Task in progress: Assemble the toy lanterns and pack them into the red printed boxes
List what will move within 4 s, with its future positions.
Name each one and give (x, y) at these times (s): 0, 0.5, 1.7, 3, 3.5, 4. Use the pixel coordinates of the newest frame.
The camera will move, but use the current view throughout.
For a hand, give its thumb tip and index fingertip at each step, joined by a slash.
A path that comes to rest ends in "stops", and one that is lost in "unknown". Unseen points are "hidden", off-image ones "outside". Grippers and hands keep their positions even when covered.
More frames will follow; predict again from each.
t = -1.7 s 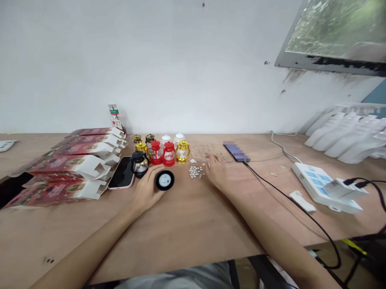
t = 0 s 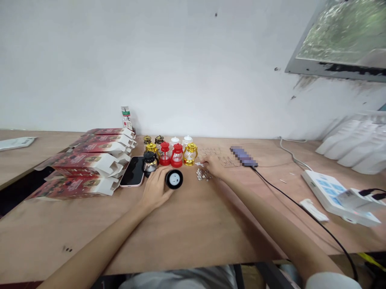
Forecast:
small white plastic tab: (199, 164) hidden (182, 186) (177, 180) (177, 181) (173, 183)
right hand: (205, 165)/(200, 166) (198, 163)/(196, 163) (187, 188)/(181, 189) (184, 194)/(176, 184) (183, 196)/(172, 191) (182, 201)/(170, 198)

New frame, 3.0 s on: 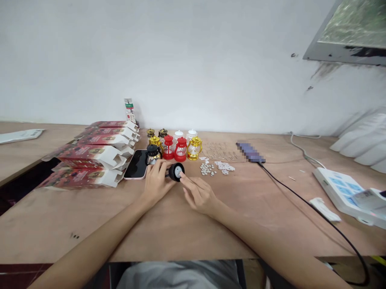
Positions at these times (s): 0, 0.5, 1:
right hand: (187, 188)/(179, 177) (186, 190)/(175, 185) (185, 195)/(173, 191)

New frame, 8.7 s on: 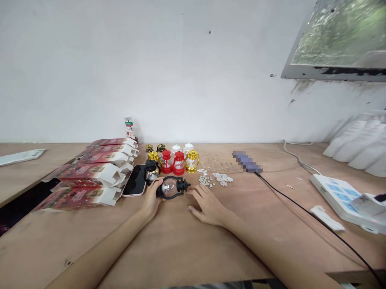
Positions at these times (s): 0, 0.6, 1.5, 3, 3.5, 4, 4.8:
black toy lantern: (171, 188) (170, 188) (177, 196) (180, 188) (191, 189) (190, 187) (187, 183)
left hand: (164, 180)/(164, 179) (163, 181)/(162, 184) (170, 186)/(168, 191) (172, 187)/(168, 186) (188, 199)/(181, 190) unknown
right hand: (191, 207)/(186, 197) (191, 206)/(189, 190) (188, 207)/(189, 187) (199, 190)/(193, 179) (202, 195)/(203, 175) (196, 208)/(187, 203) (195, 203)/(187, 200)

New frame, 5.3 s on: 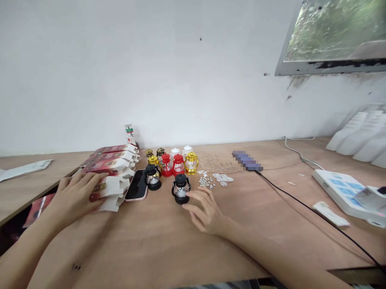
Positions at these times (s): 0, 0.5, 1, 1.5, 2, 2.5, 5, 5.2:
red printed box: (93, 186) (156, 193) (162, 202) (162, 204) (162, 204) (163, 204) (171, 186) (152, 171)
left hand: (103, 189)/(105, 178) (165, 204)/(172, 204) (166, 210)/(176, 209) (171, 213)/(179, 212) (175, 212)/(178, 212) (172, 213)/(178, 212) (176, 227)/(153, 185) (162, 179)/(135, 151)
right hand: (194, 211)/(184, 208) (191, 214)/(182, 205) (193, 211)/(188, 212) (195, 207)/(186, 201) (194, 207)/(185, 199) (193, 206)/(185, 198) (188, 221)/(177, 227) (195, 200)/(197, 181)

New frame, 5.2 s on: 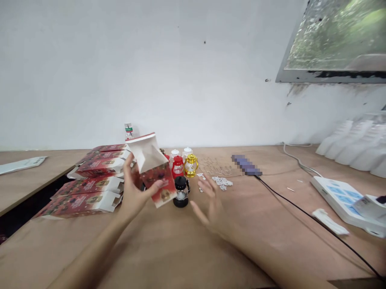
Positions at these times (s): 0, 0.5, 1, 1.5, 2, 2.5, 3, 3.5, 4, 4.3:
black toy lantern: (181, 192) (183, 192) (171, 178) (176, 171) (175, 177) (179, 190) (182, 192) hidden hidden hidden
red printed box: (153, 172) (162, 181) (174, 201) (176, 198) (177, 198) (178, 196) (178, 200) (177, 195) (176, 195) (176, 185)
left hand: (163, 180)/(136, 151) (165, 185)/(146, 159) (177, 200)/(163, 173) (178, 203)/(161, 181) (179, 204)/(158, 172) (179, 206)/(174, 178) (179, 207)/(177, 186) (182, 207)/(173, 177) (182, 208)/(177, 182) (182, 205)/(169, 177)
right hand: (195, 203)/(199, 184) (181, 200)/(183, 177) (179, 175)/(171, 167) (172, 178)/(176, 160) (173, 188)/(177, 168) (184, 183)/(181, 192) (178, 180)/(167, 156) (174, 182)/(162, 174) (175, 204)/(162, 176) (183, 190)/(169, 163)

